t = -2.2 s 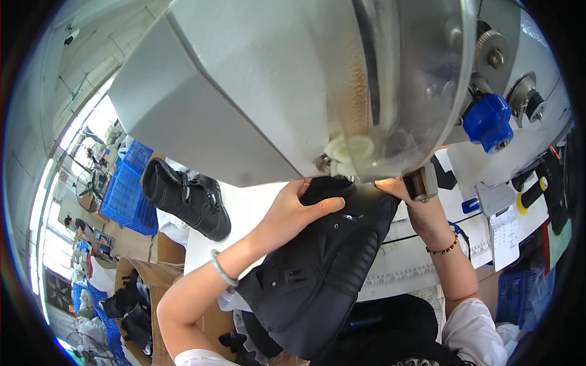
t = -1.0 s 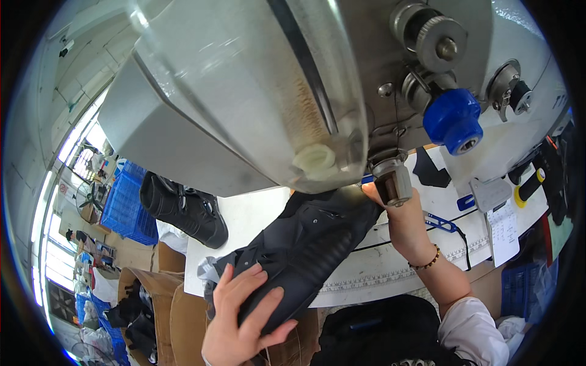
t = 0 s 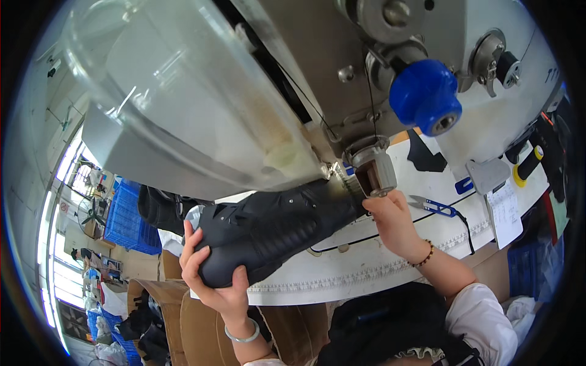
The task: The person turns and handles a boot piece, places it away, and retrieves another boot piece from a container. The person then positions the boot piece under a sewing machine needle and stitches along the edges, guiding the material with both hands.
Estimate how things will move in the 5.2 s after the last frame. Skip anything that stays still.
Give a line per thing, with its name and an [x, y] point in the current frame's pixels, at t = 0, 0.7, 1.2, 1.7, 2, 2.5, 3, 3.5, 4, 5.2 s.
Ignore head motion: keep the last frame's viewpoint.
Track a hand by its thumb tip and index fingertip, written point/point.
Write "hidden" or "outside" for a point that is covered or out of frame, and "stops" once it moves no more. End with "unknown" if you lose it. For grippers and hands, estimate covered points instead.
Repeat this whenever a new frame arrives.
black leather boot upper: [273, 227] [270, 220] [263, 226] [269, 220] [271, 223] [275, 239] [268, 230] [269, 223] [268, 218] [281, 234]
left hand: [241, 261]/[204, 250] [188, 237]/[182, 235] [328, 227]/[321, 210] [328, 223]/[321, 203] [330, 221]/[324, 204] [345, 221]/[334, 206] [341, 218]/[331, 202] [337, 215]/[327, 198] [320, 239]/[320, 211] [317, 247]/[321, 216]
right hand: [362, 200]/[362, 206] [341, 219]/[331, 213] [342, 213]/[333, 193] [342, 219]/[329, 205] [351, 217]/[337, 205] [364, 212]/[350, 204] [364, 213]/[349, 205] [358, 212]/[342, 205] [337, 235]/[335, 207] [348, 221]/[336, 206]

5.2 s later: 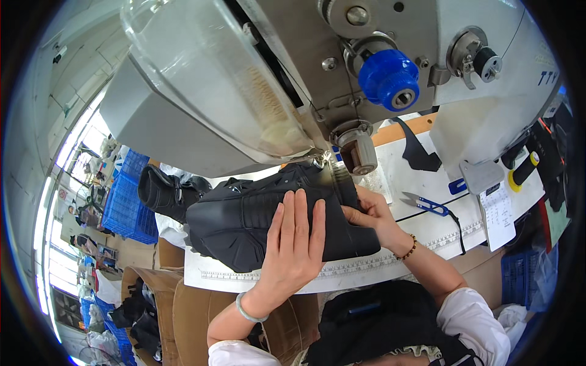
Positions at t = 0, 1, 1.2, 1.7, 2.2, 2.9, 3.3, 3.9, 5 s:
black leather boot upper: [275, 220] [276, 221] [277, 219] [276, 219] [277, 217] [279, 217] [282, 222] [282, 219] [294, 220]
left hand: [309, 234]/[314, 204] [317, 234]/[313, 201] [311, 232]/[314, 201] [316, 241]/[311, 202] [322, 238]/[310, 199] [323, 244]/[316, 202] [318, 233]/[318, 204] [329, 244]/[319, 198] [336, 245]/[327, 195]

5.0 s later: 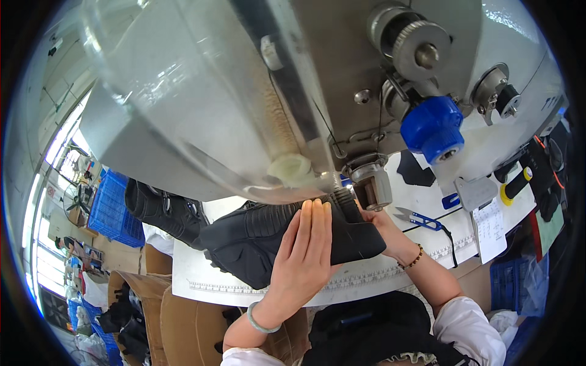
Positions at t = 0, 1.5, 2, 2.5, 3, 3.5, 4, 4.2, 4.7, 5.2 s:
black leather boot upper: [288, 238] [291, 241] [290, 236] [291, 240] [287, 232] [287, 228] stops
left hand: [331, 262]/[324, 213] [335, 256]/[331, 211] [341, 254]/[329, 203] [340, 254]/[340, 205] [343, 251]/[331, 198] [338, 247]/[329, 205] [346, 248]/[328, 206] [345, 248]/[327, 208] [347, 246]/[325, 206] [344, 244]/[326, 200]

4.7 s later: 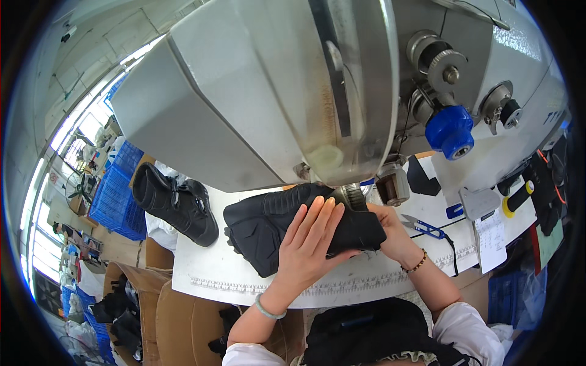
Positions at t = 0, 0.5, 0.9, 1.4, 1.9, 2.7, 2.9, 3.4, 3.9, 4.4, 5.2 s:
left hand: [354, 249]/[337, 208] [352, 246]/[338, 201] [339, 245]/[315, 208] [245, 225]/[234, 226] [244, 225]/[233, 227] [286, 233]/[251, 228] [360, 248]/[349, 217] [351, 243]/[354, 218] [352, 239]/[356, 218] [347, 240]/[351, 223] [310, 250]/[283, 221]
right hand: [353, 232]/[342, 218] [352, 226]/[346, 216] [354, 226]/[345, 213] [353, 227]/[344, 213] [351, 228]/[341, 215] [358, 229]/[350, 217] [360, 226]/[352, 213] [360, 231]/[352, 212] [358, 234]/[350, 220] [358, 230]/[346, 221] [366, 232]/[355, 212]

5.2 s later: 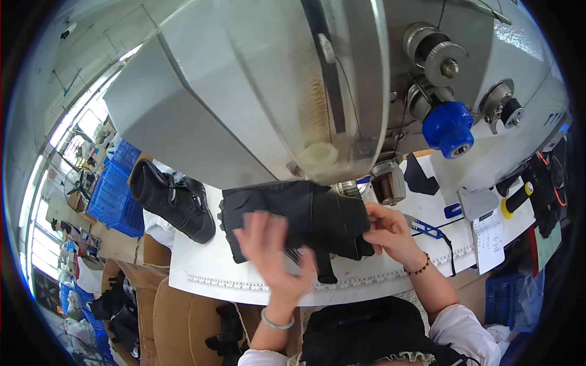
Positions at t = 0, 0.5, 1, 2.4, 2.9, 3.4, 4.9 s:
black leather boot upper: [295, 220] [295, 217] [294, 226] [291, 212] [290, 206] [293, 200] [292, 198]
left hand: [306, 248]/[279, 218] [259, 208]/[223, 195] [260, 211]/[224, 201] [349, 251]/[342, 209] [326, 250]/[339, 207] [322, 242]/[332, 207] [327, 221]/[336, 204]
right hand: [363, 231]/[352, 210] [349, 232]/[338, 209] [353, 240]/[341, 215] [348, 228]/[340, 212] [341, 226]/[337, 214] [335, 225]/[332, 223] [368, 169]/[366, 165]

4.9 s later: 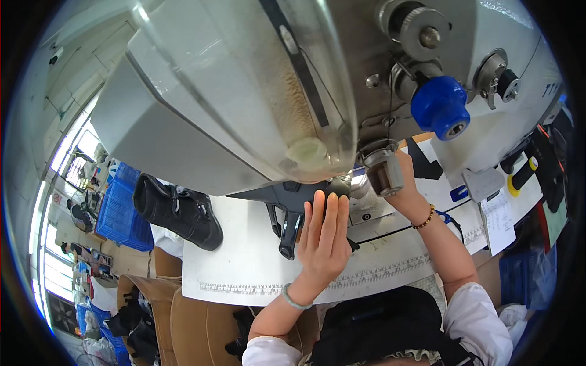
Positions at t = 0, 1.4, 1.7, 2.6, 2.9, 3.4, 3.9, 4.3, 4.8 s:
black leather boot upper: [293, 197] [287, 194] [283, 193] [288, 190] [282, 190] [278, 191] [282, 207] [282, 222] [282, 218]
left hand: [331, 217]/[338, 199] [317, 201]/[328, 190] [313, 197]/[325, 186] [304, 204]/[315, 183] [306, 208]/[317, 185] [307, 210]/[317, 185] [320, 227]/[308, 197] [324, 226]/[305, 185] [323, 211]/[329, 195]
right hand: [367, 160]/[365, 156] [376, 165]/[368, 157] [375, 166]/[371, 157] [371, 159]/[366, 153] [368, 155]/[363, 152] [360, 151]/[364, 149] [347, 223]/[347, 210] [334, 217]/[334, 217] [334, 225]/[332, 215]

